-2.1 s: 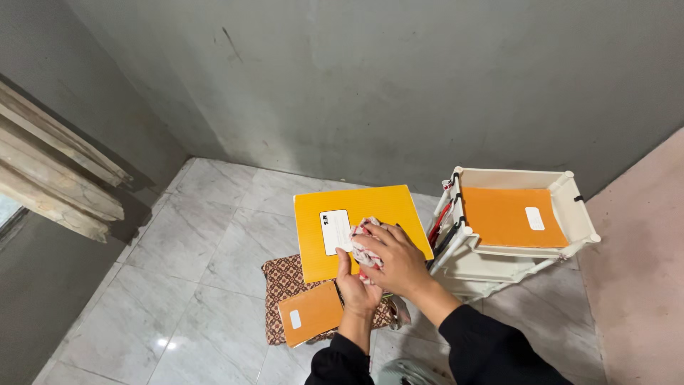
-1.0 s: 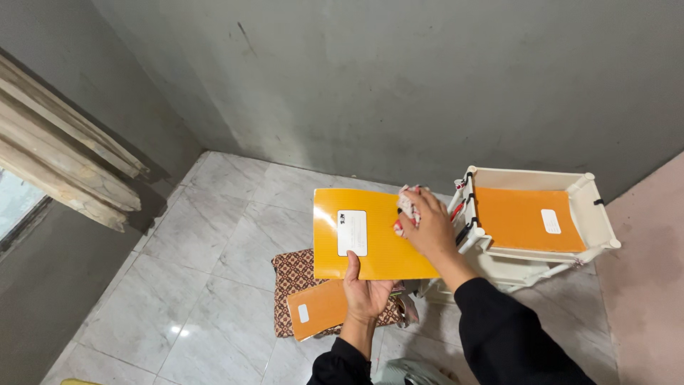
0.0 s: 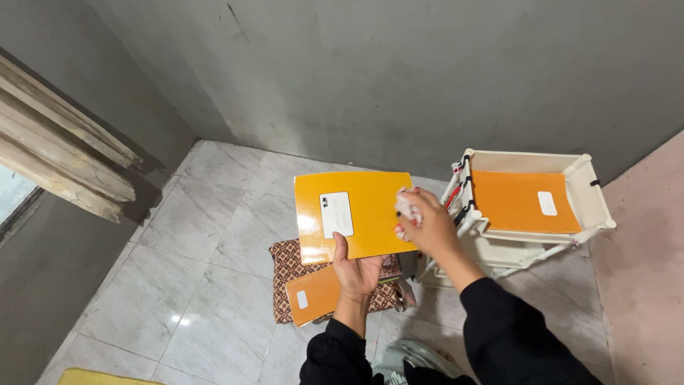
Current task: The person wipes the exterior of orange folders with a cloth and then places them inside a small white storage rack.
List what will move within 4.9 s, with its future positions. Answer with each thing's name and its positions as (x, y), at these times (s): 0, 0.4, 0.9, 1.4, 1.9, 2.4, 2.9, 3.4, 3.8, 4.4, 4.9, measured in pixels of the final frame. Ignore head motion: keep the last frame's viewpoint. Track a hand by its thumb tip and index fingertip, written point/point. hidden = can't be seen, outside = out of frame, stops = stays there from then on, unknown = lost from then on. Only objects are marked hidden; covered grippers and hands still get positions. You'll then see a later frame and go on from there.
yellow-orange folder with white label: (357, 216) (368, 215) (365, 220) (384, 227) (362, 219) (339, 210) (367, 218) (375, 224) (368, 231) (376, 250) (378, 255)
red and white cloth: (407, 212) (375, 225) (382, 231) (364, 211) (420, 207) (437, 217) (374, 219) (382, 214) (375, 195) (353, 217) (387, 195)
left hand: (334, 231)/(361, 211) (344, 227)/(369, 209) (342, 234)/(365, 216) (357, 242)/(390, 226) (335, 234)/(365, 218) (317, 228)/(338, 208) (333, 240)/(362, 217) (342, 238)/(365, 223) (356, 232)/(355, 223) (355, 239)/(356, 229) (358, 238)/(359, 227)
right hand: (400, 219)/(403, 194) (372, 234)/(372, 205) (380, 249)/(379, 219) (366, 226)/(358, 202) (411, 205)/(419, 194) (427, 217)/(435, 206) (370, 223)/(368, 202) (380, 219)/(377, 200) (367, 210)/(367, 190) (349, 228)/(345, 212) (381, 194)/(385, 186)

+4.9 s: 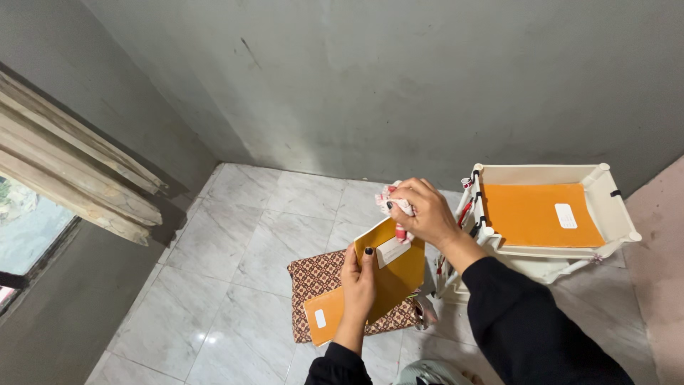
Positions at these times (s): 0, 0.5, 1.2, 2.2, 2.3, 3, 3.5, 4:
red and white cloth: (395, 207) (395, 206) (418, 205) (401, 223) (412, 227) (402, 230) (395, 229) (425, 231)
left hand: (369, 251)/(370, 240) (363, 254)/(364, 243) (353, 251)/(354, 245) (372, 232)/(370, 231) (365, 233)/(366, 230) (367, 240)/(369, 236) (373, 245)/(373, 240) (347, 242)/(348, 234)
right hand: (389, 206)/(393, 199) (390, 207)/(392, 198) (409, 206)/(409, 190) (392, 232)/(394, 209) (401, 234)/(403, 213) (398, 228)/(397, 215) (393, 225)/(392, 212) (417, 233)/(418, 217)

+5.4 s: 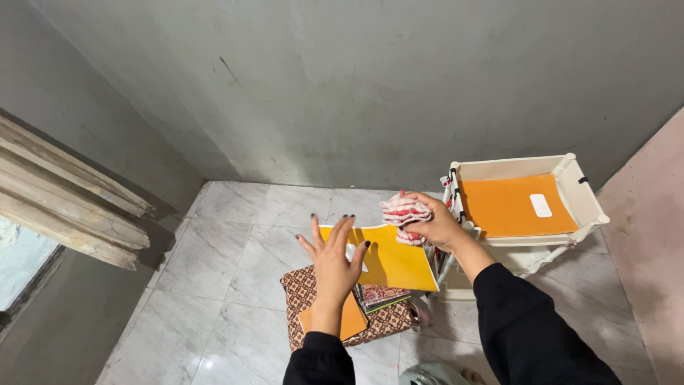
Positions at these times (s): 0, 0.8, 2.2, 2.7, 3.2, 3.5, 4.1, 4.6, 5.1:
yellow-orange folder with white label: (383, 257) (358, 262) (362, 262) (356, 260) (357, 263) (358, 253) (369, 251) (370, 271) (360, 257)
red and white cloth: (405, 215) (414, 226) (387, 217) (407, 216) (402, 222) (421, 226) (403, 224) (388, 236) (418, 250)
left hand: (364, 244)/(351, 217) (363, 240)/(358, 242) (352, 241)/(353, 236) (344, 240)/(344, 237) (344, 242)/(344, 238) (331, 237)/(334, 233) (337, 233)/(309, 213) (364, 233)/(361, 231) (340, 227)/(339, 225)
right hand: (405, 230)/(400, 201) (411, 238)/(409, 213) (385, 216)/(384, 200) (406, 211)/(407, 202) (403, 220)/(403, 208) (427, 215)/(427, 203) (395, 225)/(395, 208) (381, 241)/(377, 220) (412, 263)/(407, 233)

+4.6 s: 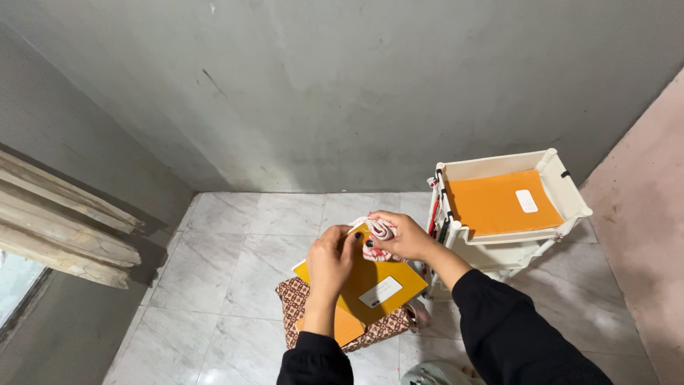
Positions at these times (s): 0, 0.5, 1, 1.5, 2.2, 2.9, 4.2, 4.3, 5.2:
yellow-orange folder with white label: (361, 274) (350, 260) (345, 261) (346, 245) (332, 239) (348, 232) (381, 247) (385, 250) (365, 244)
red and white cloth: (377, 237) (409, 249) (388, 247) (413, 248) (399, 258) (367, 235) (344, 245) (341, 248) (388, 228)
left hand: (353, 236)/(350, 234) (328, 232)/(328, 229) (329, 231)/(328, 229) (305, 228)/(307, 226) (292, 233)/(270, 226) (311, 227)/(304, 204) (320, 237)/(339, 214) (324, 236)/(342, 213) (324, 231)/(327, 207)
right hand: (370, 243)/(366, 222) (404, 262)/(397, 233) (384, 261)/(375, 229) (409, 257)/(410, 226) (388, 266)/(390, 252) (362, 249)/(362, 220) (342, 252)/(342, 236) (344, 256)/(339, 241) (398, 212)/(400, 199)

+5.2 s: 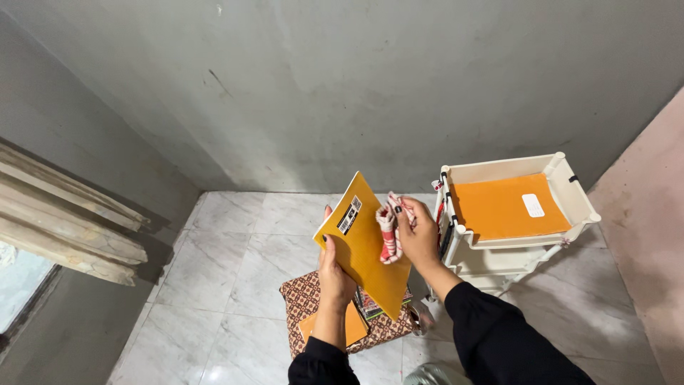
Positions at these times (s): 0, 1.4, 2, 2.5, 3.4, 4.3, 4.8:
yellow-orange folder with white label: (368, 246) (372, 247) (357, 239) (368, 235) (367, 246) (344, 218) (352, 220)
red and white cloth: (391, 229) (359, 232) (384, 252) (345, 232) (400, 244) (368, 254) (348, 237)
left hand: (326, 232)/(329, 209) (337, 234)/(340, 209) (321, 230)/(322, 204) (326, 227)/(322, 203) (331, 234)/(328, 207) (326, 241)/(349, 227) (329, 240)/(352, 228)
right hand: (401, 213)/(403, 200) (351, 241)/(353, 219) (380, 240)/(376, 222) (344, 247)/(341, 224) (390, 225)/(395, 211) (364, 267)/(362, 244) (344, 242)/(348, 220)

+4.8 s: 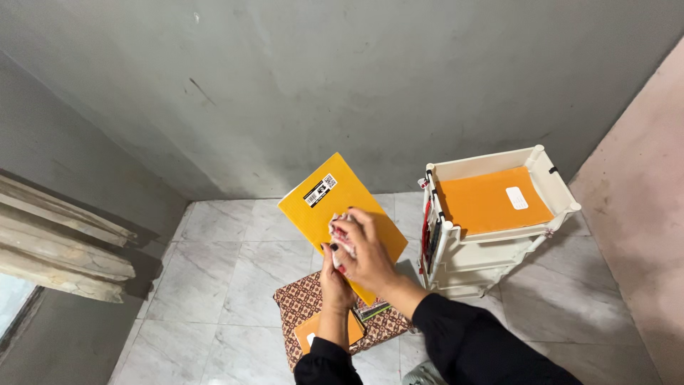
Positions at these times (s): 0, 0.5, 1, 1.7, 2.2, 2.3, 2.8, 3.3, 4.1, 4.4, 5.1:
yellow-orange folder with white label: (344, 225) (331, 223) (342, 222) (338, 226) (362, 238) (366, 241) (353, 235) (356, 231) (340, 223) (358, 219) (429, 186)
red and white cloth: (341, 242) (355, 266) (348, 253) (380, 254) (369, 212) (358, 214) (389, 237) (379, 228) (402, 267) (420, 274) (488, 267)
left hand: (322, 245)/(345, 232) (307, 247)/(327, 228) (321, 241)/(347, 229) (319, 247)/(343, 231) (341, 254)/(357, 251) (352, 267)/(354, 248) (337, 251)/(353, 238) (341, 243)/(355, 230) (321, 234)/(336, 220) (336, 231)/(354, 215) (405, 207)/(398, 193)
right hand: (337, 246)/(340, 225) (352, 277)/(346, 260) (342, 266)/(347, 240) (376, 248)/(378, 222) (359, 221)/(378, 202) (353, 230)/(362, 210) (384, 222)/(389, 205) (377, 216)/(379, 199) (400, 266)/(396, 242) (419, 258)/(422, 231) (478, 236)/(474, 232)

